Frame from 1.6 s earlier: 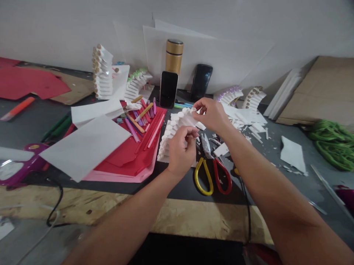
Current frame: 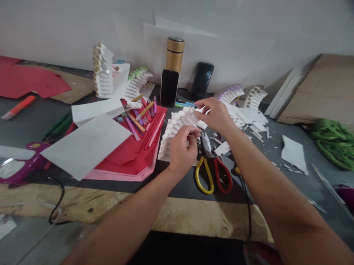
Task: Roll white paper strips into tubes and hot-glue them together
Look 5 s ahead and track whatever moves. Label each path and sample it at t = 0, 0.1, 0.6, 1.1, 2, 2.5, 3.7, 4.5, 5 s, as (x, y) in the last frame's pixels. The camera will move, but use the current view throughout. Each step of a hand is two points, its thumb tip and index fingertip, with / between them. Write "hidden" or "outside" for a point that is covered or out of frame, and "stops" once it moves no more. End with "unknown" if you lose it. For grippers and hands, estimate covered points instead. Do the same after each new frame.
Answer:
left hand: (191, 138)/(201, 134) (192, 138)/(201, 134) (191, 138)/(201, 135) (191, 138)/(201, 135) (207, 140)/(205, 144) (220, 155)/(213, 157) (221, 155)/(214, 157) (220, 155)/(213, 157) (216, 151)/(212, 154)
right hand: (197, 113)/(194, 107) (195, 113)/(193, 108) (194, 113)/(192, 111) (198, 114)/(197, 107) (241, 127)/(249, 137) (201, 120)/(203, 117) (202, 122)/(203, 121) (203, 122)/(202, 122) (220, 114)/(218, 118)

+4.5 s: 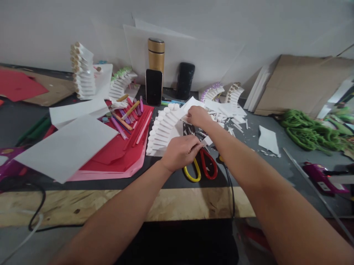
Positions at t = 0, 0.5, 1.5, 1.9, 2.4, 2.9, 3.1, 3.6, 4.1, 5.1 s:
white paper sheet: hidden (190, 111) (202, 146) (204, 143) (200, 144) (195, 137) (203, 138) (203, 139) (198, 142) (201, 147)
white paper sheet: hidden hidden hidden (209, 159) (199, 157) stops
left hand: (203, 145)/(198, 148) (199, 142)/(196, 145) (204, 149)/(196, 150) (201, 169)/(202, 159) (196, 137)/(195, 139) (188, 123)/(182, 132) (182, 119)/(178, 132) (193, 129)/(188, 133) (194, 131)/(190, 134) (193, 133)/(192, 130)
right hand: (189, 118)/(188, 118) (203, 110)/(201, 113) (203, 133)/(208, 138) (219, 120)/(223, 137) (215, 124)/(212, 131) (206, 132)/(201, 135) (208, 132)/(207, 137) (214, 126)/(212, 128) (208, 130)/(203, 124) (205, 137)/(200, 130)

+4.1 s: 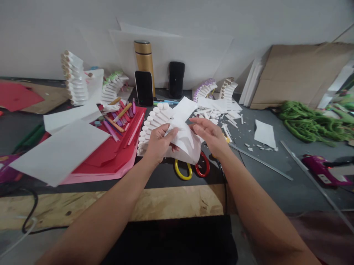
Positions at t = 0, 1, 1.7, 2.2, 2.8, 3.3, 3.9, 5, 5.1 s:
white paper sheet: (186, 140) (190, 144) (193, 143) (194, 144) (190, 145) (193, 146) (192, 144) (195, 145) (196, 145)
left hand: (181, 129)/(179, 132) (180, 131)/(181, 128) (174, 134)/(181, 132) (182, 131)/(185, 131) (182, 130)/(182, 127) (187, 137)/(185, 135) (185, 134)/(186, 133) (188, 137)/(188, 132) (190, 138)/(189, 136)
right hand: (195, 127)/(191, 121) (192, 135)/(189, 127) (198, 135)/(193, 133) (199, 135)/(193, 134) (193, 130)/(189, 128) (194, 135)/(193, 135) (192, 138)/(191, 133) (193, 140)/(190, 138) (193, 138)/(191, 138)

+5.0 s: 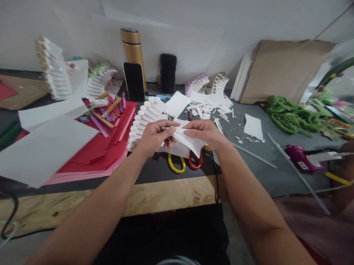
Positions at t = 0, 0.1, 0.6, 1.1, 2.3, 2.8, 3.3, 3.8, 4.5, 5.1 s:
white paper sheet: (188, 138) (189, 139) (188, 139) (187, 135) (190, 145) (197, 146) (200, 149) (201, 154) (200, 153) (181, 138)
left hand: (181, 130)/(180, 126) (183, 131)/(182, 130) (181, 130)/(181, 129) (176, 126)/(179, 126) (180, 136)/(181, 132) (180, 136)/(177, 140) (179, 138)/(177, 142) (178, 134)/(176, 141) (178, 136)/(176, 141) (175, 131)/(175, 140)
right hand: (186, 134)/(183, 132) (186, 132)/(184, 132) (183, 134)/(184, 131) (185, 130)/(181, 128) (175, 136)/(178, 140) (178, 134)/(184, 139) (182, 134)/(188, 137) (183, 135)/(182, 140) (182, 135)/(185, 140) (182, 135)/(180, 140)

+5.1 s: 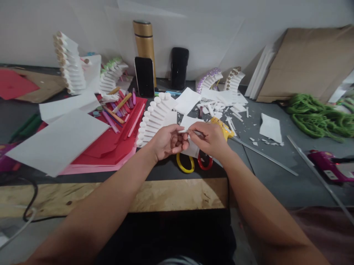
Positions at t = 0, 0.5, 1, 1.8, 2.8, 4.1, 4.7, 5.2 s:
white paper sheet: (191, 136) (207, 153) (201, 147) (194, 144) (207, 150) (200, 151) (201, 152) (200, 149)
left hand: (184, 129)/(184, 138) (186, 131)/(184, 137) (184, 125)/(185, 138) (182, 127)/(186, 140) (186, 135)/(185, 139) (187, 128)/(185, 135) (187, 130)/(187, 131) (189, 127)/(190, 128)

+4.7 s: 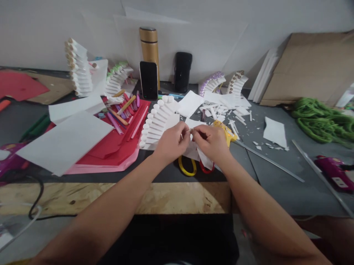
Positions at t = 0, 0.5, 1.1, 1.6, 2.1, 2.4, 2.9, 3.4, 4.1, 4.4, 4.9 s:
white paper sheet: (204, 155) (202, 152) (200, 152) (203, 149) (204, 143) (204, 146) (204, 148) (204, 149) (202, 151) (203, 150) (208, 151)
left hand: (190, 132)/(189, 134) (191, 130)/(192, 131) (187, 129)/(191, 131) (194, 131)/(193, 130) (187, 126)/(187, 126) (189, 128)/(189, 128) (190, 130)/(191, 129) (192, 130)/(191, 130) (191, 130)/(190, 130) (191, 130)/(190, 131) (192, 132)/(193, 132)
right hand: (195, 132)/(195, 141) (193, 131)/(193, 140) (192, 127)/(193, 140) (192, 129)/(195, 132) (196, 125)/(196, 127) (194, 127)/(196, 127) (200, 133)/(198, 131) (193, 126)/(197, 129) (192, 131)/(194, 133) (191, 131)/(194, 132) (191, 132)/(195, 135)

